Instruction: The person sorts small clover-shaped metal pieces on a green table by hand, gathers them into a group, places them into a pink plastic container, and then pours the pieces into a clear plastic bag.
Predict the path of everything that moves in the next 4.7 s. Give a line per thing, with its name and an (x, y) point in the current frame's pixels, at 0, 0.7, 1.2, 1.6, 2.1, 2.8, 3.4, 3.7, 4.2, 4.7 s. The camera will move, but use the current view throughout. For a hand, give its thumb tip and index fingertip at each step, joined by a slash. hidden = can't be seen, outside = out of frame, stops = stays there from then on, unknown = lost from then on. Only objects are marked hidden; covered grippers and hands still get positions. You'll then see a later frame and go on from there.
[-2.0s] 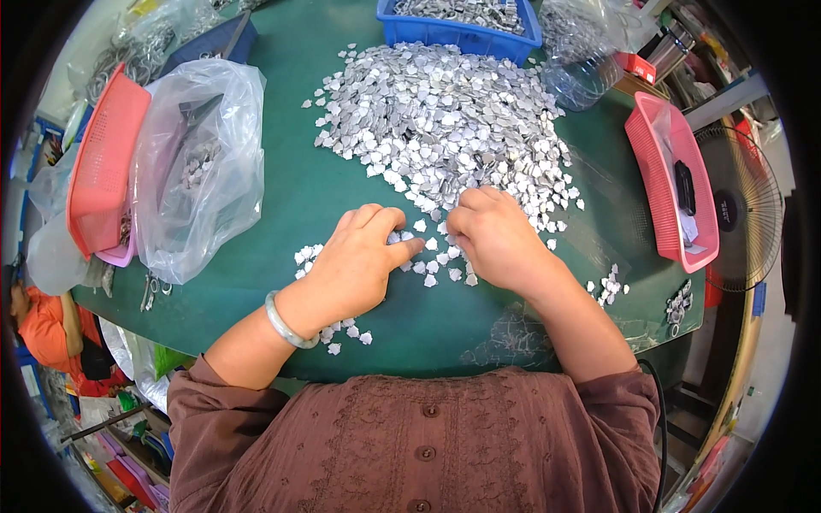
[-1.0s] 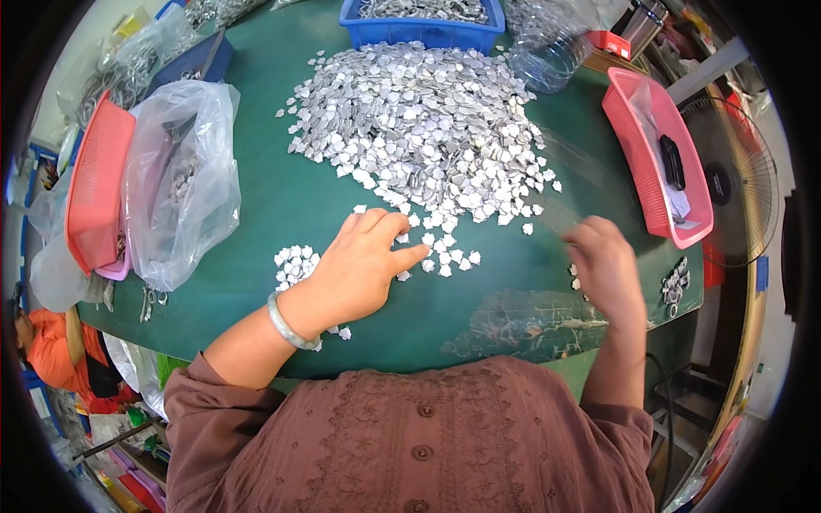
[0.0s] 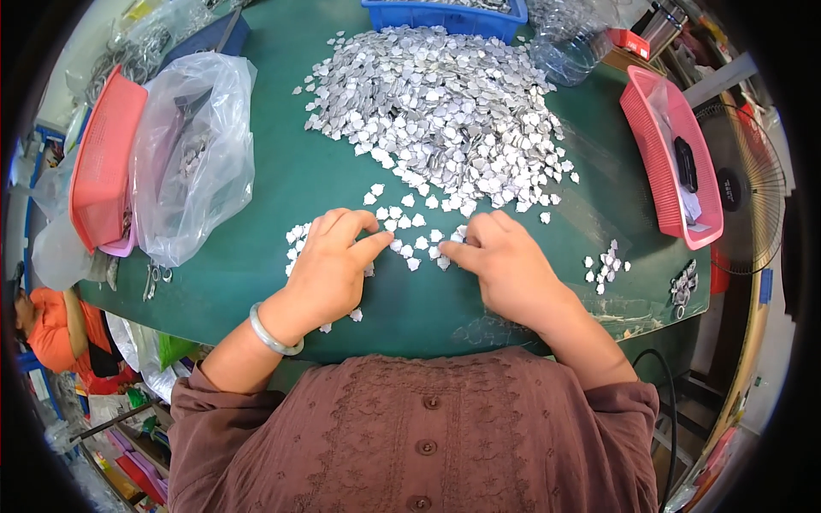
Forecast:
batch of small clover-shaped metal pieces: (413, 241) (453, 248) (460, 257) (460, 253) (450, 253) (451, 249) (437, 252) (427, 246) (418, 241) (408, 238)
left hand: (355, 259)/(389, 240) (395, 280)/(438, 268) (416, 253)/(451, 238) (416, 253)/(447, 240) (405, 228)/(439, 210) (403, 236)/(438, 220) (388, 239)/(422, 226) (368, 233)/(404, 215) (379, 201)/(415, 182) (364, 203)/(399, 184)
right hand: (477, 267)/(449, 247) (515, 278)/(487, 257) (497, 268)/(471, 242) (496, 257)/(472, 233) (494, 255)/(467, 231) (501, 247)/(477, 229) (477, 245)/(464, 240) (468, 228)/(444, 211) (460, 219)/(445, 205) (447, 206)/(442, 205)

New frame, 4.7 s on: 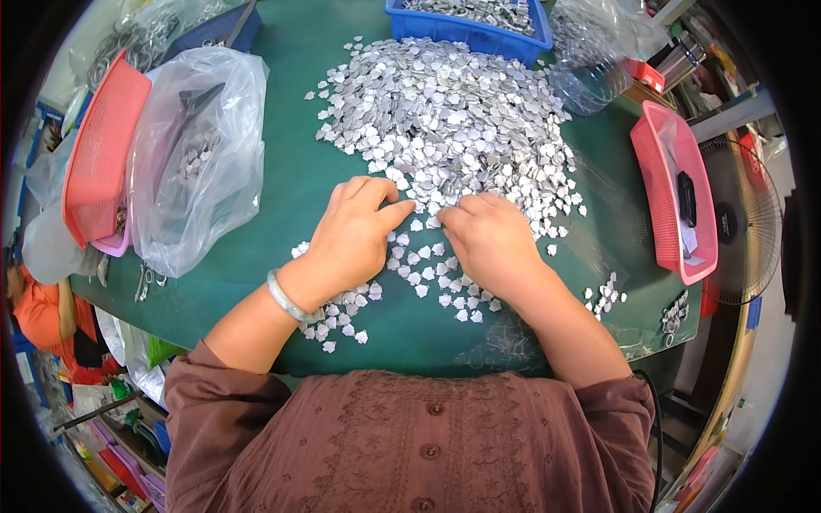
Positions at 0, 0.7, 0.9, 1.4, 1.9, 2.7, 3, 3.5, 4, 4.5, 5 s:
batch of small clover-shaped metal pieces: (425, 269) (424, 270) (422, 269) (413, 268) (410, 266) (410, 266) (407, 265) stops
left hand: (375, 222)/(412, 206) (410, 212)/(413, 202) (403, 204)/(404, 200) (368, 216)/(393, 206) (363, 228)/(391, 218) (393, 222)/(404, 213) (390, 216)/(407, 204) (369, 217)/(394, 206) (374, 223)/(404, 212) (380, 242)/(410, 229) (370, 255)/(404, 242)
right hand: (458, 232)/(452, 230) (468, 244)/(453, 233) (463, 244)/(444, 230) (456, 248)/(431, 225) (453, 234)/(429, 206) (454, 236)/(432, 213) (451, 226)/(431, 205) (465, 226)/(441, 200) (471, 232)/(450, 210) (466, 248)/(444, 229) (460, 238)/(440, 207)

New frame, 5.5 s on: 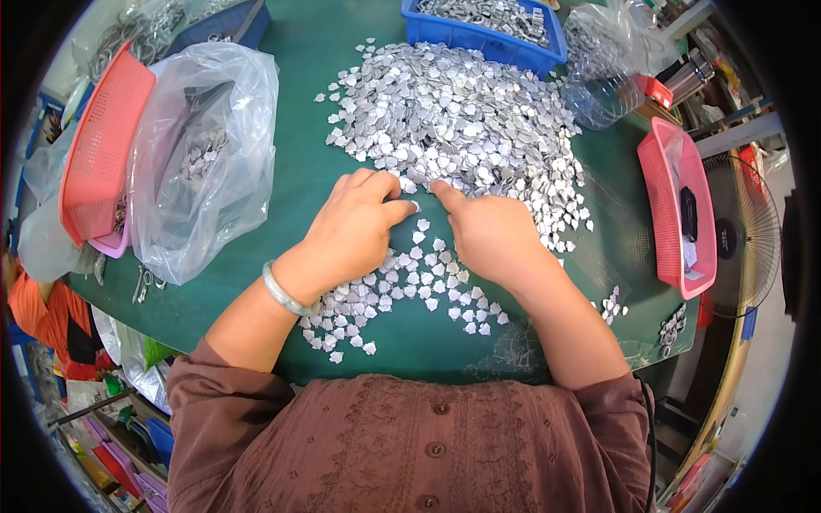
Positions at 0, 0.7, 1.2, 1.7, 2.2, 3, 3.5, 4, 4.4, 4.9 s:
batch of small clover-shaped metal pieces: (410, 280) (405, 277) (403, 277) (398, 276) (397, 275) (392, 273) stops
left hand: (375, 224)/(411, 208) (365, 201)/(400, 181) (368, 198)/(400, 184) (351, 216)/(379, 211) (348, 217)/(375, 214) (346, 200)/(381, 189) (343, 200)/(380, 186) (344, 199)/(378, 190) (338, 201)/(372, 195) (339, 200)/(378, 185)
right hand: (468, 231)/(443, 192) (457, 233)/(438, 215) (456, 226)/(425, 195) (459, 230)/(429, 199) (458, 230)/(425, 199) (438, 223)/(411, 204) (445, 233)/(410, 209) (422, 210)/(403, 191) (427, 211)/(393, 189) (416, 203)/(400, 192)

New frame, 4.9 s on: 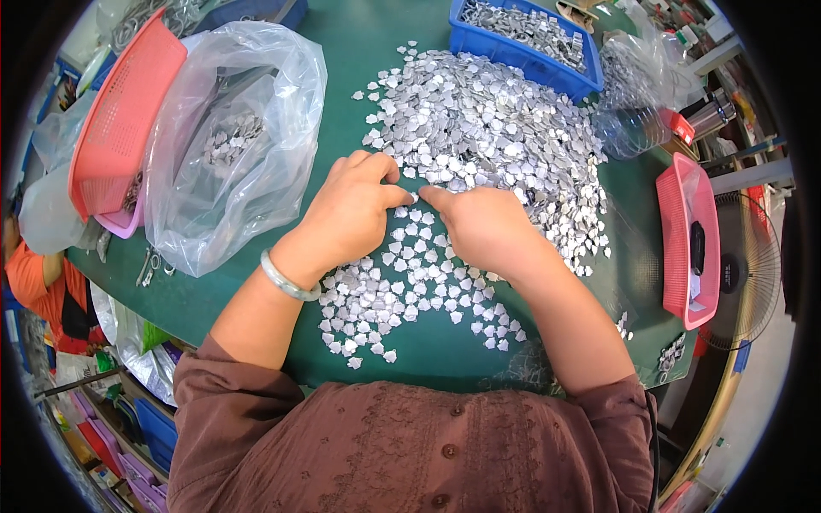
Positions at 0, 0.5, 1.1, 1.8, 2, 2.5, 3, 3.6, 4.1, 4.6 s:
left hand: (370, 202)/(411, 192) (368, 199)/(406, 190) (380, 203)/(413, 197) (382, 211)/(413, 201) (385, 218)/(422, 212) (384, 221)/(418, 215) (385, 223)/(412, 222) (390, 208)/(427, 189) (389, 203)/(420, 190) (391, 217)/(429, 207)
right hand: (447, 214)/(430, 200) (467, 214)/(439, 181) (473, 224)/(444, 198) (477, 230)/(452, 208) (474, 226)/(452, 202) (479, 233)/(457, 215) (472, 247)/(445, 228) (483, 244)/(455, 207) (472, 232)/(440, 198) (488, 244)/(459, 213)

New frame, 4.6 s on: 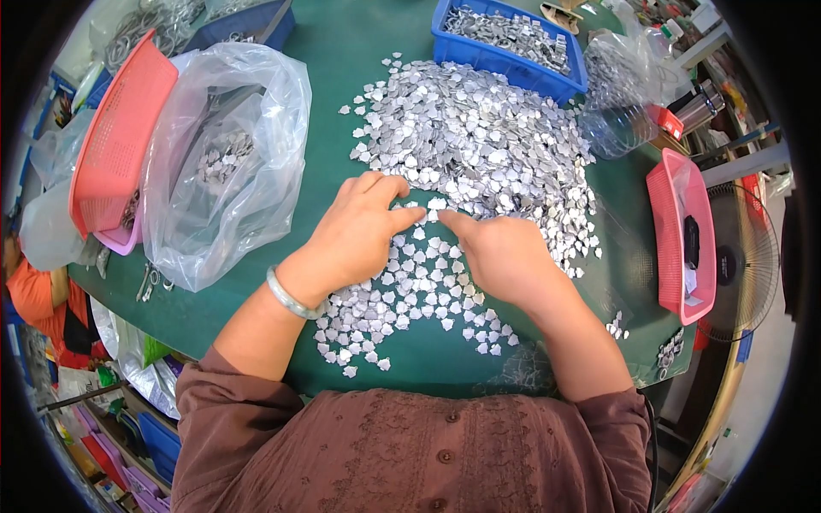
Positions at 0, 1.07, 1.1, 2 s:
left hand: (380, 228)/(416, 217) (385, 236)/(416, 235) stops
right hand: (476, 251)/(447, 221) (478, 255)/(455, 234) (477, 258)/(454, 237) (476, 254)/(482, 250)

